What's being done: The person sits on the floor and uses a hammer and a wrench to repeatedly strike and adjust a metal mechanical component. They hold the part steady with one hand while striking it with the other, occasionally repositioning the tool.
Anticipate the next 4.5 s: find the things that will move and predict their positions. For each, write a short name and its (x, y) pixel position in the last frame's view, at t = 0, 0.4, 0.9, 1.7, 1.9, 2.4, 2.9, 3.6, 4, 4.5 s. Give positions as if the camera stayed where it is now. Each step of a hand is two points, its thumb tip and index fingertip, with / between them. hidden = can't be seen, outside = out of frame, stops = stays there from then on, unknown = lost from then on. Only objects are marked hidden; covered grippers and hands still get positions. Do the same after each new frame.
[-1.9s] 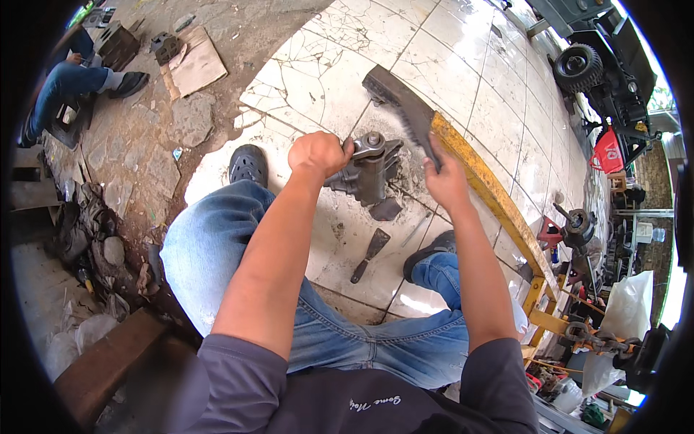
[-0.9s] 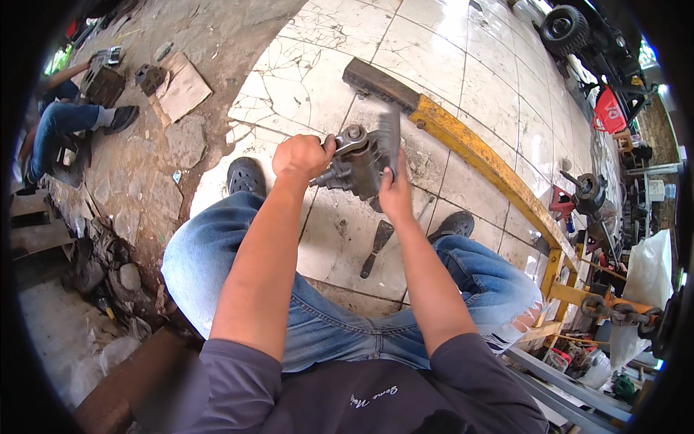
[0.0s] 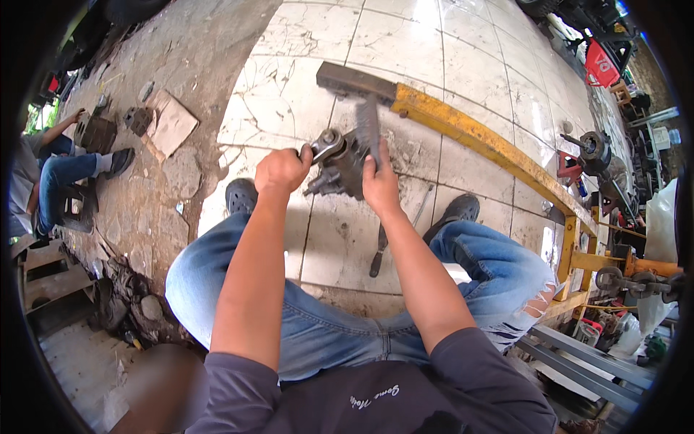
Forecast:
wire brush: (371, 130) (378, 154) (376, 147) (371, 145) (377, 139) (371, 150) (373, 146) (389, 151) (387, 146) (386, 178)
right hand: (377, 153)/(391, 136) (382, 168)/(392, 152) (367, 162)/(380, 151) (369, 163)/(380, 148) (380, 159)/(391, 140) (370, 173)/(383, 151) (373, 165)/(387, 149) (381, 173)/(397, 160) (383, 177)/(398, 164) (374, 192)/(392, 181)

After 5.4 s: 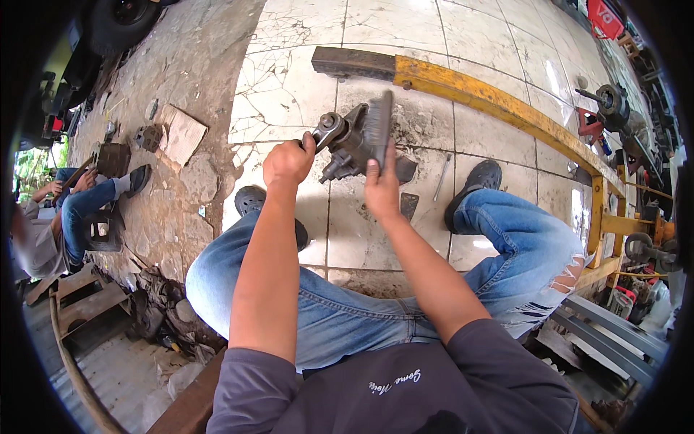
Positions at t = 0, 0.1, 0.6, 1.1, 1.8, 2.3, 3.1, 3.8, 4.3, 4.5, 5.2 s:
wire brush: (382, 127) (364, 128) (370, 120) (411, 97) (367, 121) (376, 103) (372, 116) (371, 101) (365, 112) (367, 114) (360, 119)
left hand: (308, 135)/(300, 154) (310, 135)/(301, 155) (315, 132)/(306, 152) (316, 130)/(309, 151) (315, 135)/(308, 156) (313, 137)/(311, 157) (318, 135)/(317, 154) (313, 136)/(313, 155) stops
right hand: (373, 161)/(395, 141) (362, 164)/(383, 138) (372, 146)/(384, 118) (417, 129)/(417, 102) (390, 145)/(385, 117) (402, 129)/(391, 104) (400, 138)/(388, 112) (398, 135)/(397, 107) (387, 142)/(379, 114) stops

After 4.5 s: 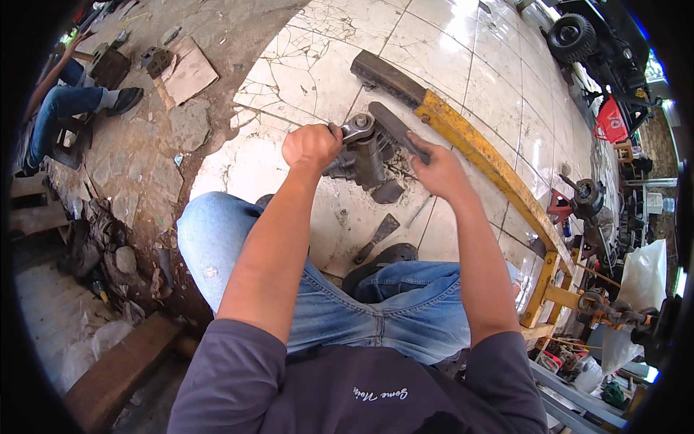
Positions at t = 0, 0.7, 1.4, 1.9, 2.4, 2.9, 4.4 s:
wire brush: (396, 130) (387, 131) (400, 119) (407, 108) (397, 143) (388, 141) (412, 113)
right hand: (413, 161)/(409, 135) (405, 160)/(406, 134) (405, 151)/(409, 129) (408, 146)/(418, 130) (396, 158)/(404, 149) (386, 165)/(397, 149) (406, 143)/(419, 131)

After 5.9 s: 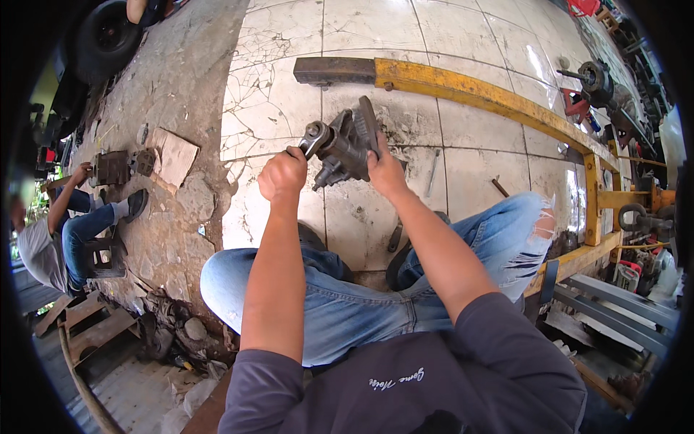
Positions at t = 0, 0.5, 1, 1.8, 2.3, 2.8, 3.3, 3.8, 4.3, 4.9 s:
wire brush: (369, 126) (372, 129) (396, 110) (404, 184) stops
thin silver metal chisel: (432, 174) (432, 174) (432, 174) (434, 162) (434, 143) (401, 122) (385, 137) (385, 124) (382, 122) (385, 117)
right hand: (369, 154)/(380, 132) (374, 152)/(386, 136) (390, 135)/(403, 122) (417, 181)/(425, 180) (427, 152)/(431, 151) (393, 119)/(384, 125) (373, 135)/(370, 140) (371, 122)/(367, 132) (366, 122)/(366, 132) (370, 117)/(368, 127)

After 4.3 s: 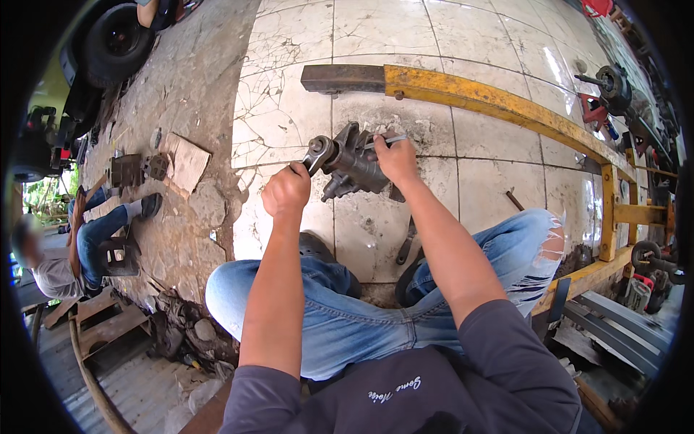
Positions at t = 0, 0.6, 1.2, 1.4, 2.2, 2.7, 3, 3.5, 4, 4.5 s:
thin silver metal chisel: (386, 141) (390, 136) (387, 126) (383, 121) (391, 135) (392, 131) (386, 139) (391, 122) (392, 142) (387, 142)
right hand: (375, 135)/(375, 145) (378, 130)/(377, 140) (377, 122)/(377, 126) (374, 124)/(377, 127) (383, 128)/(381, 133) (381, 126)/(379, 135) (375, 134)/(376, 140) (375, 123)/(374, 125) (382, 130)/(376, 135) (377, 136)/(375, 140)

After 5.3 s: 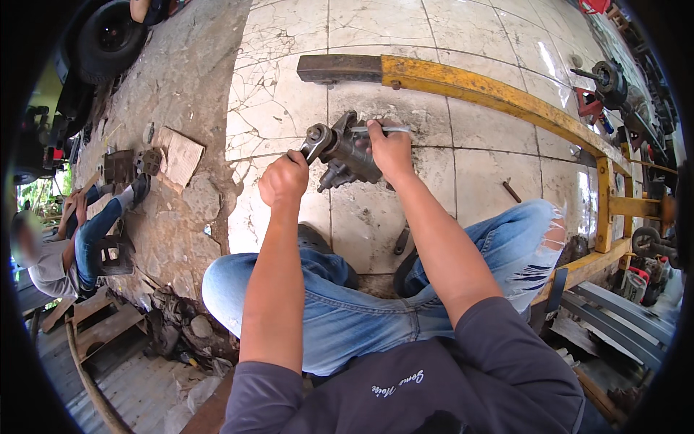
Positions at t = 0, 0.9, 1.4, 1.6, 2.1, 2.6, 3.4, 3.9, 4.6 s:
right hand: (371, 124)/(367, 129) (365, 135)/(360, 130) (369, 124)/(366, 122) (368, 129)/(363, 128) (371, 127)/(367, 129) (369, 123)/(367, 122) (371, 125)/(368, 124) (384, 109)/(380, 112) (361, 124)/(362, 126)

